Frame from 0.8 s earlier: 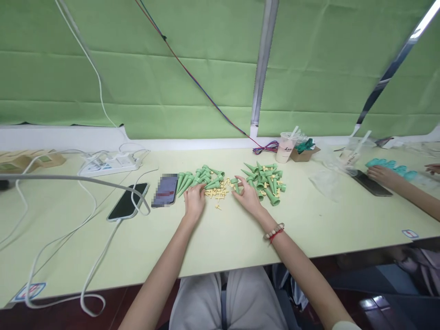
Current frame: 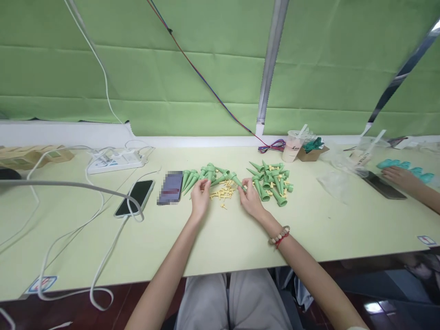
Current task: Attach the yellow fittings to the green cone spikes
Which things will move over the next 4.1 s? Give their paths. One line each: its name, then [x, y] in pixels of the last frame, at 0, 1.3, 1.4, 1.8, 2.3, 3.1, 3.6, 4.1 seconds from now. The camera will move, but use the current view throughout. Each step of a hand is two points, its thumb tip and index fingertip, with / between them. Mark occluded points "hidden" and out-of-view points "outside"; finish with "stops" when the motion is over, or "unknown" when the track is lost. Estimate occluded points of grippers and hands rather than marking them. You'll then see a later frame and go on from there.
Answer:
green cone spike: [214, 182] [215, 191] [216, 190] [218, 185] [213, 190] [221, 190] [224, 190] [229, 193]
small yellow fitting: hidden hidden hidden hidden [237, 193] [241, 185] stops
left hand: [210, 181]/[209, 181] [228, 188]/[217, 186] [230, 190]/[218, 187] [230, 189]/[224, 182] [219, 185]/[218, 182] [223, 179]/[230, 184] [226, 182]/[231, 185] [235, 188]/[233, 187]
right hand: [241, 187]/[238, 184] [251, 185]/[247, 177] [243, 190]/[239, 181] [241, 193]/[237, 188] [237, 196]/[237, 193] [242, 181]/[239, 185] stops

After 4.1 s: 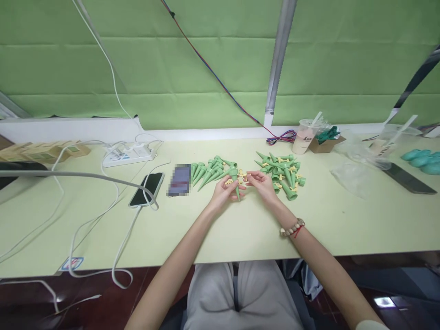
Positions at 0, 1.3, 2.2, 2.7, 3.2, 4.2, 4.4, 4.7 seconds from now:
small yellow fitting: [247, 175] [245, 180] [241, 180] stops
left hand: [242, 180]/[239, 179] [246, 186]/[244, 184] [242, 182]/[237, 190] [241, 180]/[238, 188] [241, 183]/[239, 191] [237, 178]/[236, 187] [236, 177]/[232, 193] [234, 177]/[232, 194]
right hand: [246, 175]/[247, 174] [243, 180]/[247, 181] [242, 181]/[241, 185] [242, 177]/[242, 182] [245, 179]/[242, 188] [238, 184]/[237, 184] [239, 184]/[235, 185] [239, 184]/[237, 179]

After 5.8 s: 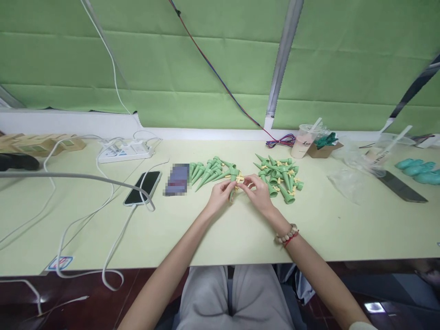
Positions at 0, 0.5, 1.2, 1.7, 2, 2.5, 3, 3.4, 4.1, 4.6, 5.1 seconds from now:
green cone spike: [232, 187] [236, 186] [237, 183] [237, 182] [238, 179] [232, 181] [234, 181] [235, 180] [232, 180] [235, 180] [236, 178]
right hand: [239, 183]/[241, 182] [242, 183]/[243, 191] [243, 178]/[243, 183] [242, 184]/[241, 192] [241, 177]/[247, 192] [239, 184]/[238, 179] [243, 183]/[237, 182] [242, 182]/[241, 189] [240, 180]/[239, 185] [242, 180]/[240, 183] [243, 176]/[240, 190]

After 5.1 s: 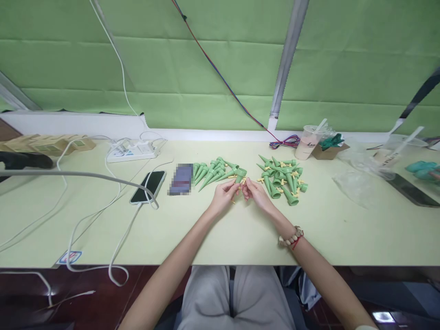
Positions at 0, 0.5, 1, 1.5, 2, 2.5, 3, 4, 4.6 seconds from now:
green cone spike: [239, 178] [222, 177] [220, 178] [231, 181] [234, 183] [233, 182] [236, 183] stops
small yellow fitting: [243, 182] [240, 184] [239, 185] [251, 176] [250, 178] [249, 179] [245, 183] stops
left hand: [243, 182]/[240, 191] [227, 173]/[224, 174] [232, 177]/[225, 174] [242, 184]/[231, 168] [245, 189]/[239, 172] [243, 188]/[238, 172] [245, 192]/[244, 176] stops
right hand: [246, 176]/[243, 190] [231, 201]/[226, 198] [238, 189]/[237, 186] [248, 177]/[249, 175] [247, 180]/[249, 177] [247, 181]/[249, 178] [243, 187]/[247, 183] [244, 182]/[245, 191] [242, 185]/[243, 187]

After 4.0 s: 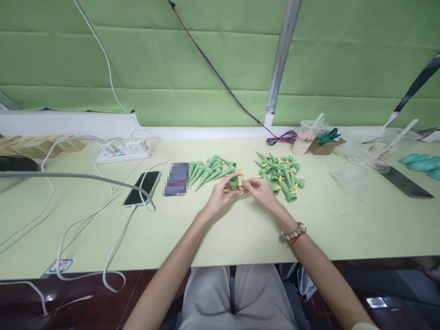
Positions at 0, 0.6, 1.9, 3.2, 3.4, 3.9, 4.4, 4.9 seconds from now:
green cone spike: [234, 184] [233, 184] [234, 179] [235, 179] [234, 177] [271, 165] [282, 168] [277, 170]
left hand: [241, 192]/[242, 175] [240, 192]/[241, 174] [241, 186]/[240, 174] [238, 184]/[239, 174] [240, 184]/[239, 175] [230, 179]/[228, 168] [220, 181]/[226, 175] [218, 183]/[224, 179]
right hand: [241, 181]/[242, 190] [240, 184]/[240, 186] [242, 183]/[240, 186] [243, 178]/[246, 189] [249, 174]/[245, 186] [265, 165]/[271, 158] [277, 166]/[282, 160] [276, 173]/[277, 162]

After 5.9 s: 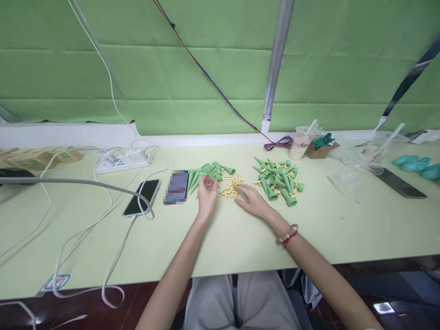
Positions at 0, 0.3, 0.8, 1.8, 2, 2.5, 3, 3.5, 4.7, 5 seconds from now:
green cone spike: [209, 182] [211, 181] [216, 182] [220, 184] [219, 180] [230, 184] [227, 193] [231, 187] [233, 188] [229, 191]
small yellow fitting: hidden hidden hidden [239, 192] [244, 189] [243, 194] [243, 181] [243, 183] [242, 189] [238, 186]
left hand: [217, 180]/[210, 177] [220, 184]/[214, 178] [228, 183]/[217, 181] [212, 174]/[218, 171] [209, 173]/[213, 167] [221, 175]/[223, 171] [225, 177]/[228, 179] [231, 180]/[228, 171] [238, 193]/[238, 183] [231, 183]/[233, 183]
right hand: [236, 199]/[232, 187] [238, 197]/[234, 190] [241, 196]/[237, 193] [241, 193]/[237, 189] [245, 193]/[243, 188] [243, 194]/[244, 193] [245, 183]/[243, 182] [244, 184]/[241, 183] [242, 190]/[238, 190] [239, 190]/[236, 182]

